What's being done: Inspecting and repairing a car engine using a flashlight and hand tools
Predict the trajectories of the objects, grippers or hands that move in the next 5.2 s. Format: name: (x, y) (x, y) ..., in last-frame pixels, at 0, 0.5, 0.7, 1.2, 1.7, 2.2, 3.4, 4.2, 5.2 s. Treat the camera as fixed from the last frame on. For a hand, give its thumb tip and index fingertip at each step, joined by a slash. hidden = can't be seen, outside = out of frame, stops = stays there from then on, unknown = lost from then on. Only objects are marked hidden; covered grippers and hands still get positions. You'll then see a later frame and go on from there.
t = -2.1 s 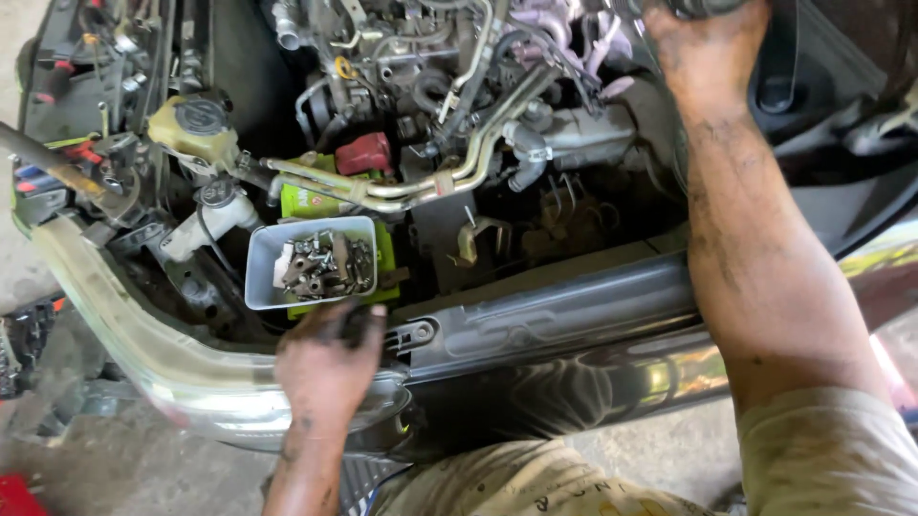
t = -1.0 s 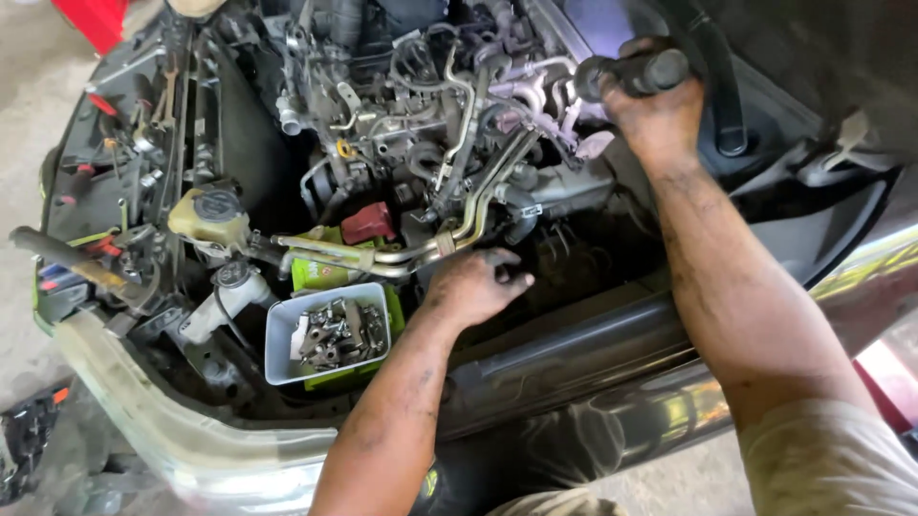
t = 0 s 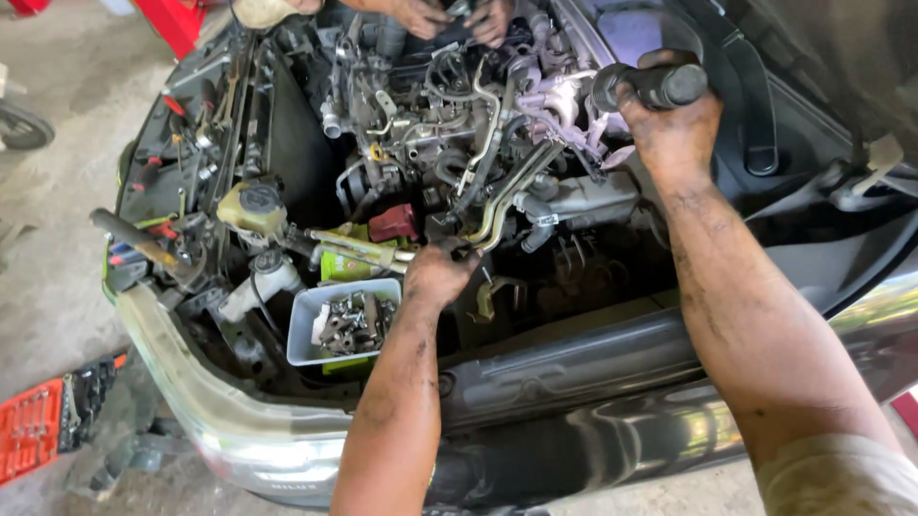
black flashlight: (648, 86) (634, 90) (627, 91) (626, 92) (623, 89) (639, 81) (630, 87) stops
left hand: (480, 253)/(466, 245) (492, 256)/(475, 236) (508, 262)/(478, 231) (514, 263)/(480, 230) (510, 262)/(481, 228) (510, 264)/(485, 231) stops
right hand: (627, 86)/(642, 68) (608, 92)/(630, 71) (597, 98)/(625, 75) (605, 97)/(622, 74) (600, 94)/(618, 73) (616, 82)/(633, 63) (604, 91)/(624, 67) stops

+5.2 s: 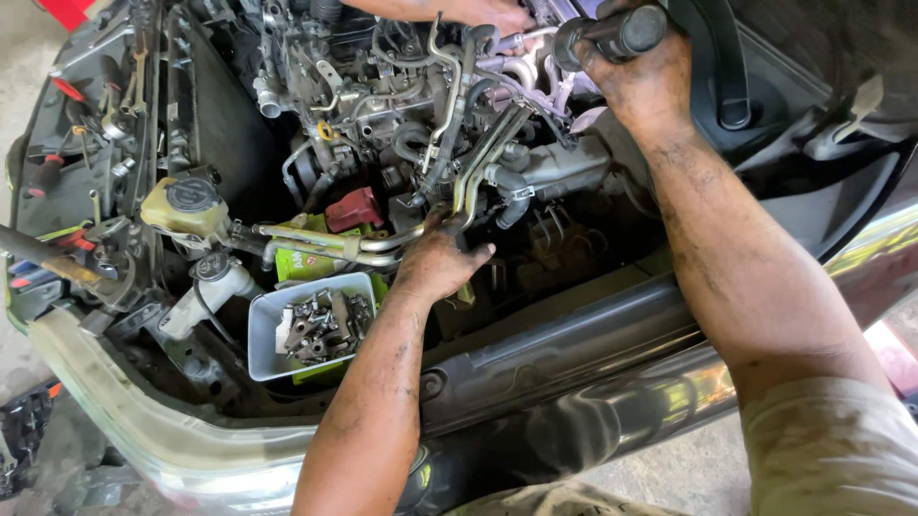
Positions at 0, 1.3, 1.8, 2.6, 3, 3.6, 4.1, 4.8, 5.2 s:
left hand: (493, 247)/(463, 213) (501, 241)/(466, 221) (495, 248)/(466, 215) (496, 249)/(466, 215) (495, 250)/(466, 215) (496, 249)/(466, 215) (497, 231)/(451, 183) (511, 269)/(480, 223) (501, 238)/(456, 205)

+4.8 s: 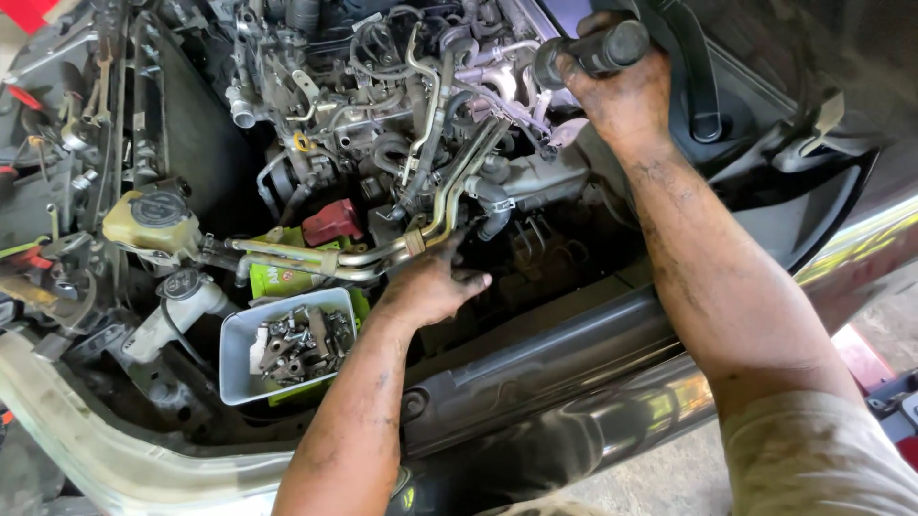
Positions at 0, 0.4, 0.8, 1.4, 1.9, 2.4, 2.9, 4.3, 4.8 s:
black flashlight: (590, 53) (587, 56) (583, 58) (585, 56) (563, 77) (588, 57) (586, 58) (588, 57) (580, 61)
left hand: (493, 279)/(461, 234) (482, 249)/(437, 215) (466, 245)/(431, 225) (471, 256)/(446, 227) (472, 257)/(447, 228) (477, 259)/(447, 230) (476, 262)/(449, 230) stops
right hand: (561, 58)/(583, 33) (559, 60)/(579, 38) (558, 58)/(575, 46) (556, 59)/(569, 44) (560, 59)/(565, 51) (560, 54)/(590, 45) (558, 58)/(574, 45) (555, 54)/(583, 37) unknown

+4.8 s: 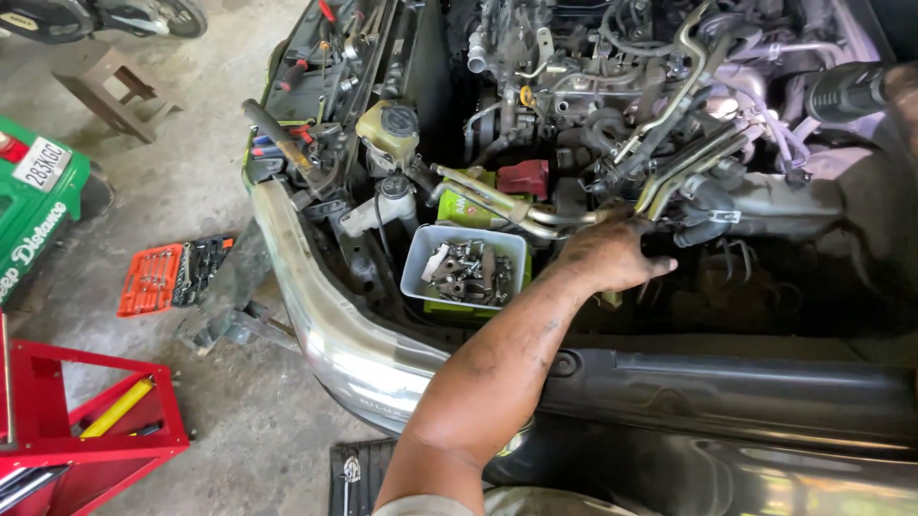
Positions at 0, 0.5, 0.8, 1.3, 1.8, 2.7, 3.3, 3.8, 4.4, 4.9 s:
black flashlight: (917, 82) (901, 85) outside outside outside hidden hidden outside outside outside

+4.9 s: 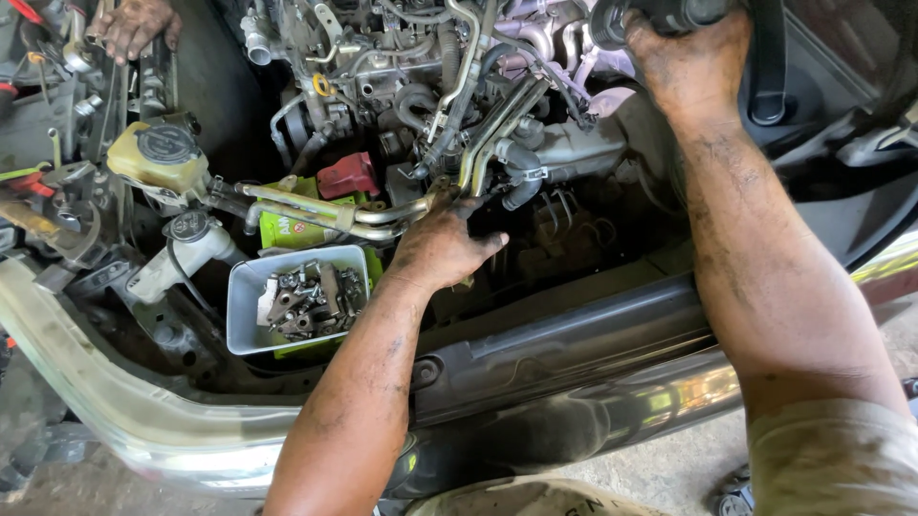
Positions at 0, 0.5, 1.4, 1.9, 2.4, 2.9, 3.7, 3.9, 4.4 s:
right hand: (635, 8)/(666, 3) (628, 7)/(659, 2) (634, 14)/outside (631, 18)/outside (631, 18)/outside (636, 12)/outside (635, 4)/outside (633, 11)/outside (631, 6)/outside

